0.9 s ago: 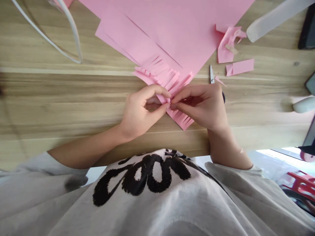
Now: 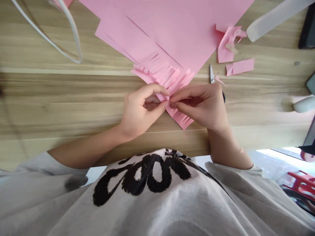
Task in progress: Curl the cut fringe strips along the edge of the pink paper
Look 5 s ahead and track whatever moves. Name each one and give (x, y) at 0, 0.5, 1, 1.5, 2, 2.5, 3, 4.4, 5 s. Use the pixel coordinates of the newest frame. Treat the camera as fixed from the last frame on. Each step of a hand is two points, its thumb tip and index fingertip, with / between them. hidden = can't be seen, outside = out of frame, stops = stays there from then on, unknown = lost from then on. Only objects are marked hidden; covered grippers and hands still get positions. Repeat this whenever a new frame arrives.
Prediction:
left hand: (169, 104)/(171, 97) (172, 107)/(172, 99) (171, 108)/(174, 101) (175, 112)/(175, 101) (171, 101)/(164, 90) (171, 99)/(166, 93) (170, 99)/(166, 91) (171, 97)/(168, 88) (170, 97)/(165, 89)
right hand: (172, 105)/(169, 104) (172, 106)/(171, 107) (166, 109)/(172, 108) (163, 112)/(179, 111) (195, 73)/(189, 84) (184, 84)/(183, 83) (177, 92)/(182, 85) (190, 85)/(174, 91) (175, 97)/(177, 93)

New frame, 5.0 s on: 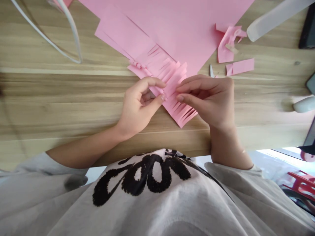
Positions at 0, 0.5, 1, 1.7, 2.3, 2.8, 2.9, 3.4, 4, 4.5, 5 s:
right hand: (175, 97)/(177, 93) (178, 92)/(180, 90) (181, 90)/(182, 87) (183, 87)/(185, 85) (184, 87)/(187, 84) (184, 85)/(186, 85) (184, 85)/(186, 85) (184, 85)/(188, 82) (185, 88)/(190, 83) (184, 87)/(188, 81) (178, 96)/(180, 89)

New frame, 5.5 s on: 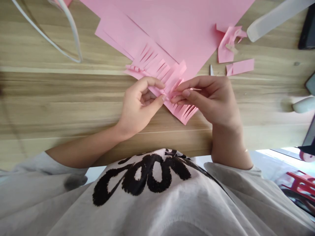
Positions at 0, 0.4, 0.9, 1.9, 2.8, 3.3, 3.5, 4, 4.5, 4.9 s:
left hand: (169, 98)/(164, 90) (168, 98)/(164, 90) (168, 97)/(164, 90) (169, 96)/(164, 91) (170, 98)/(165, 92) (170, 99)/(166, 93) (172, 101)/(169, 95) (170, 98)/(166, 93) stops
right hand: (180, 92)/(177, 90) (179, 95)/(180, 91) (180, 92)/(181, 90) (178, 94)/(183, 91) (178, 97)/(181, 92) (180, 96)/(184, 93) (173, 104)/(183, 101) (180, 97)/(178, 93) (182, 96)/(180, 93) (179, 102)/(180, 99)

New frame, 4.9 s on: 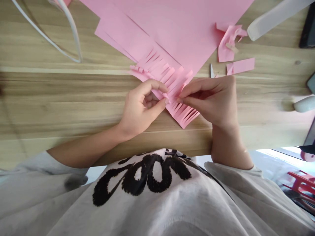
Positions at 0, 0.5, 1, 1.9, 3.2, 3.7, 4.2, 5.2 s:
left hand: (169, 100)/(167, 93) (170, 99)/(167, 92) (170, 98)/(166, 93) (172, 99)/(168, 94) (168, 99)/(167, 94) (171, 108)/(169, 95) (172, 109)/(171, 96) (169, 98)/(163, 84)
right hand: (179, 101)/(180, 99) (178, 99)/(179, 97) (178, 101)/(176, 97) (176, 103)/(175, 103) (171, 106)/(172, 104) (172, 108)/(171, 108) (169, 109)/(174, 110) (180, 88)/(181, 85)

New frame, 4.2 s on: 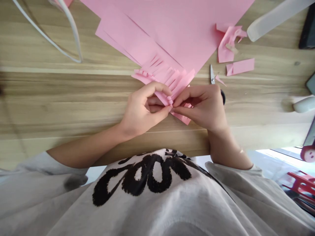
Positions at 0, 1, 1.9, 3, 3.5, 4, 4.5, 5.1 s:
fringed pink paper strip: (171, 88) (167, 85) stops
left hand: (172, 109)/(171, 96) (169, 98)/(163, 85) (172, 97)/(164, 86) (170, 96)/(164, 86) (171, 102)/(165, 85) stops
right hand: (169, 110)/(174, 110) (181, 89)/(181, 86) (176, 99)/(176, 96) (176, 110)/(178, 101) (175, 101)/(180, 95) (175, 100)/(182, 94) (178, 99)/(184, 94) (176, 104)/(182, 93)

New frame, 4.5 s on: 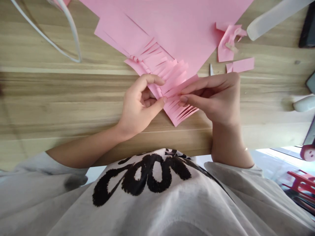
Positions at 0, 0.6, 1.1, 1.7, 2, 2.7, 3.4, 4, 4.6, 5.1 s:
right hand: (177, 99)/(183, 93) (175, 103)/(182, 92) (177, 97)/(179, 92) (177, 94)/(178, 92) (179, 91)/(182, 88) (182, 88)/(183, 86) (179, 96)/(183, 90) (179, 97)/(180, 93) (177, 98)/(180, 92) (177, 101)/(180, 93)

